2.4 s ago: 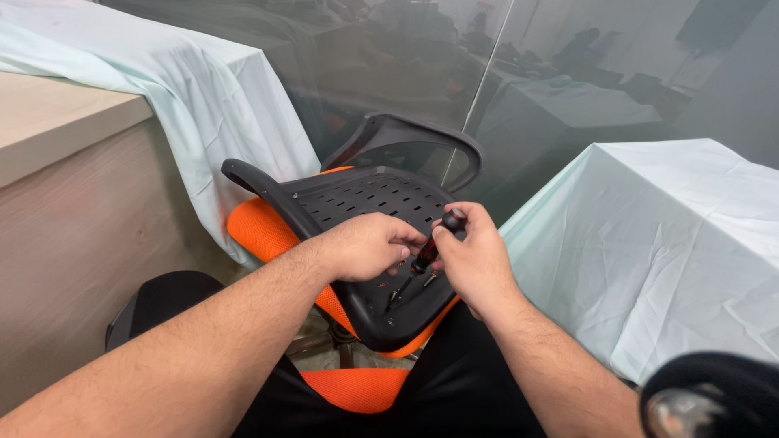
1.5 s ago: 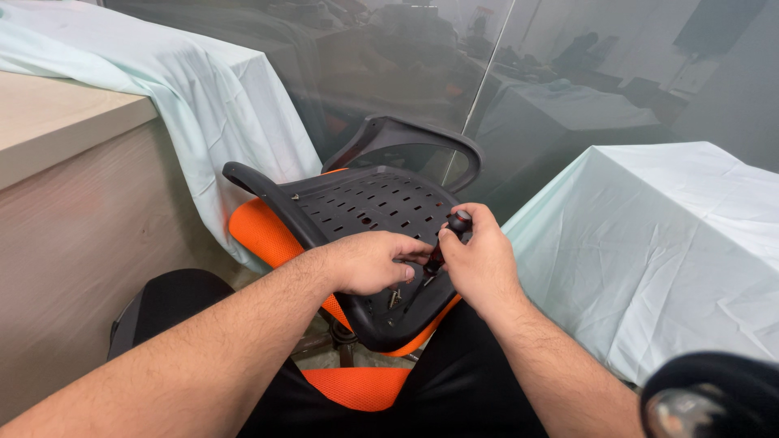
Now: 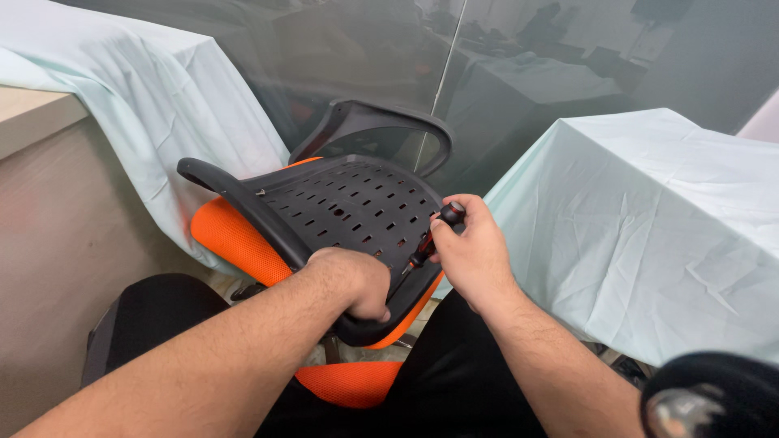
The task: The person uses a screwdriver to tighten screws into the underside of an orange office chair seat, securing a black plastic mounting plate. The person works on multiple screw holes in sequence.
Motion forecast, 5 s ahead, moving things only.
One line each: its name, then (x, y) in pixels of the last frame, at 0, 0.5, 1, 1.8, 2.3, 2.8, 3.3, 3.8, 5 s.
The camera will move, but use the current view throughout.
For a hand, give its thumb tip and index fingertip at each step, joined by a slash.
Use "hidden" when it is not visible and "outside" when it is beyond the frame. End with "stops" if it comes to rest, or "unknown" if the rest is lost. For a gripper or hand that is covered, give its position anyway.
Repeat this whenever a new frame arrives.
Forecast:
left hand: (380, 316)/(363, 302) (366, 325)/(356, 320) (344, 301)/(353, 285) (365, 289)/(373, 289) (371, 294)/(379, 294) (363, 306)/(370, 300) (372, 299)/(376, 296) (353, 300)/(358, 294) (356, 305)/(366, 305)
right hand: (434, 218)/(440, 207) (439, 219)/(444, 209) (441, 221)/(448, 208) (449, 224)/(453, 209) (456, 224)/(462, 207) (455, 225)/(459, 207) (454, 224)/(459, 208) (434, 229)/(438, 207) (429, 219)/(437, 194)

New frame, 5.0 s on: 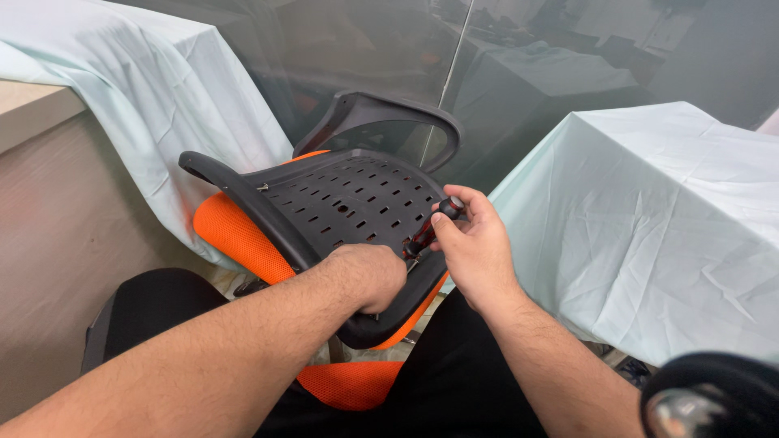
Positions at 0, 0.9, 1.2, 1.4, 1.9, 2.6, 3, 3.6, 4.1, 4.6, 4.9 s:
red and black screwdriver: (422, 238) (438, 233) (450, 228) (442, 229) (439, 231) (436, 233) (438, 233) (436, 234) (428, 232) (424, 227) (417, 230)
left hand: (361, 302)/(370, 301) (361, 300)/(366, 302) (372, 304)/(366, 292) (360, 298)/(362, 295) (357, 298)/(362, 297) (360, 302)/(365, 300) (361, 304)/(366, 302) (365, 304)/(369, 302) (367, 306)/(366, 298) (361, 285)/(365, 291) (357, 290)/(364, 293)
right hand: (436, 215)/(443, 190) (459, 204)/(466, 182) (473, 196)/(479, 176) (463, 197)/(468, 178) (459, 197)/(465, 179) (455, 199)/(462, 182) (452, 198)/(459, 180) (452, 200)/(459, 182) (443, 197)/(447, 181) (439, 191)/(445, 173) (430, 194)/(433, 176)

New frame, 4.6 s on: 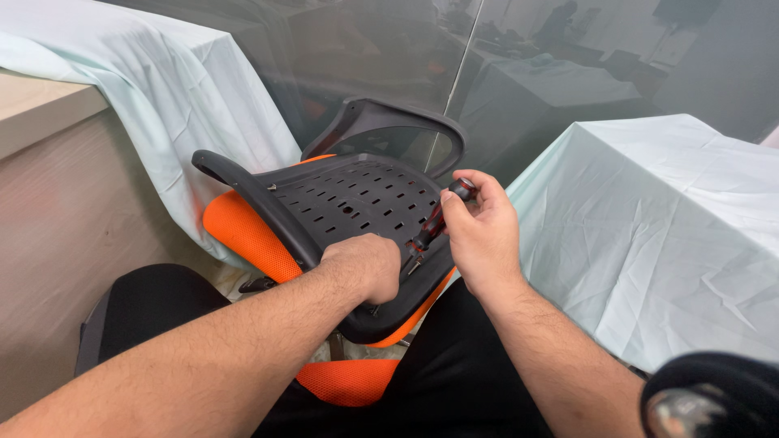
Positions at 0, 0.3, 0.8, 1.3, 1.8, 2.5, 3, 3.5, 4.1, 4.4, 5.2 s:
red and black screwdriver: (430, 229) (423, 231) (422, 231) (415, 237) (417, 225) (414, 225) (411, 223) (410, 227) (409, 227) (409, 225) (415, 231)
left hand: (367, 285)/(371, 291) (363, 289)/(369, 292) (367, 291)/(369, 294) (419, 276)/(399, 255) (416, 245)/(404, 234) (415, 244)/(405, 232) (412, 244)/(403, 227) (417, 252)/(403, 236) (418, 250)/(399, 242) (418, 245)/(405, 231) (415, 250)/(401, 239)
right hand: (445, 193)/(451, 176) (437, 196)/(439, 180) (433, 197)/(437, 178) (414, 206)/(420, 183) (432, 196)/(415, 164) (436, 191)/(416, 176) (429, 191)/(411, 182) (418, 194)/(415, 187) (422, 192)/(413, 178) (423, 193)/(412, 180) (415, 194)/(416, 183)

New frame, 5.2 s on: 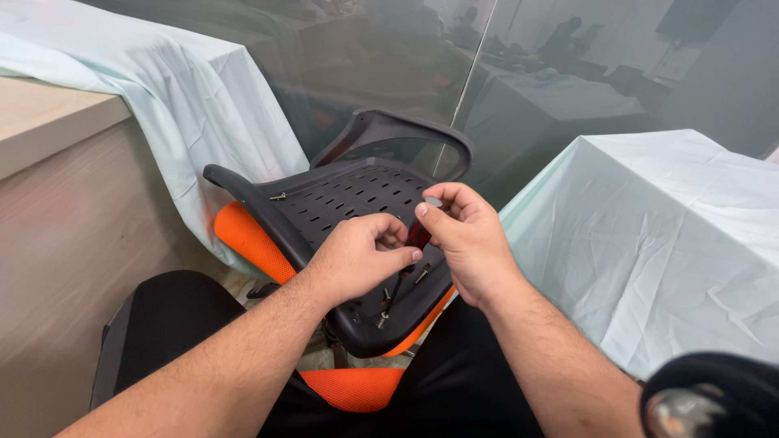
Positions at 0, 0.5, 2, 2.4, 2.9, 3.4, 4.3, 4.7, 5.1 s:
left hand: (418, 256)/(404, 245) (416, 248)/(410, 240) (417, 252)/(408, 239) (416, 250)/(410, 239) (416, 248)/(407, 231) (416, 241)/(413, 230) (411, 231)/(415, 224) (409, 229)/(412, 223) (416, 237)/(408, 225)
right hand: (418, 201)/(419, 191) (435, 209)/(421, 194) (420, 205)/(421, 192) (420, 212)/(418, 192) (418, 204)/(411, 189) (426, 203)/(413, 190) (429, 202)/(412, 186) (421, 201)/(407, 187) (412, 202)/(410, 188)

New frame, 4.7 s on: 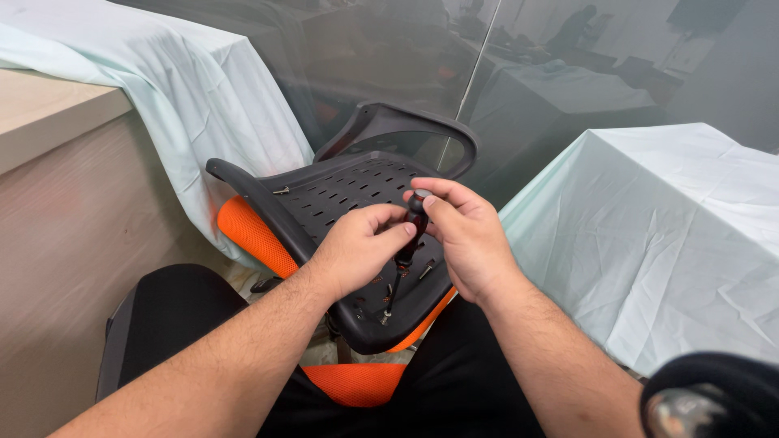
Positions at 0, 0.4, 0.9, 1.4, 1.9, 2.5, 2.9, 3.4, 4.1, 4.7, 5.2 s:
red and black screwdriver: (413, 227) (411, 230) (411, 226) (407, 233) (412, 231) (408, 227) (403, 223) (395, 223) (394, 225) (400, 221) (400, 221)
black perforated plastic plate with armrests: (363, 207) (363, 207) (363, 207) (363, 207) (368, 225) (368, 222) (369, 219) (365, 217) (358, 194) stops
left hand: (415, 226)/(418, 221) (422, 235)/(413, 223) (418, 241)/(412, 229) (391, 207)/(389, 206) (294, 198)/(252, 166) (308, 197)/(272, 167) (302, 184)/(288, 160) (295, 198)/(267, 164) (400, 231)/(385, 209) (407, 223)/(394, 199) (405, 223)/(403, 208)
right hand: (427, 199)/(413, 184) (418, 200)/(415, 185) (423, 199)/(412, 181) (421, 202)/(418, 184) (418, 218)/(420, 187) (416, 209)/(418, 178) (410, 204)/(412, 173) (397, 206)/(402, 162) (404, 190)/(392, 173) (412, 184)/(398, 172) (410, 190)/(403, 165)

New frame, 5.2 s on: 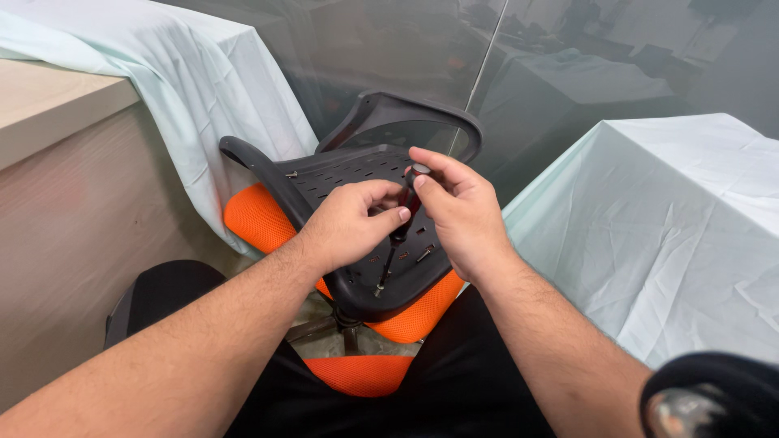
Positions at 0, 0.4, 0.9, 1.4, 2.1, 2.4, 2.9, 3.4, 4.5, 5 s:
left hand: (412, 212)/(411, 198) (415, 230)/(398, 208) (412, 225)/(402, 214) (419, 225)/(404, 212) (410, 221)/(403, 214) (410, 222)/(402, 215) (415, 232)/(396, 224) (413, 229)/(403, 218) (413, 242)/(396, 221) (408, 234)/(400, 220)
right hand: (418, 178)/(410, 153) (416, 182)/(411, 154) (423, 175)/(408, 156) (414, 181)/(405, 158) stops

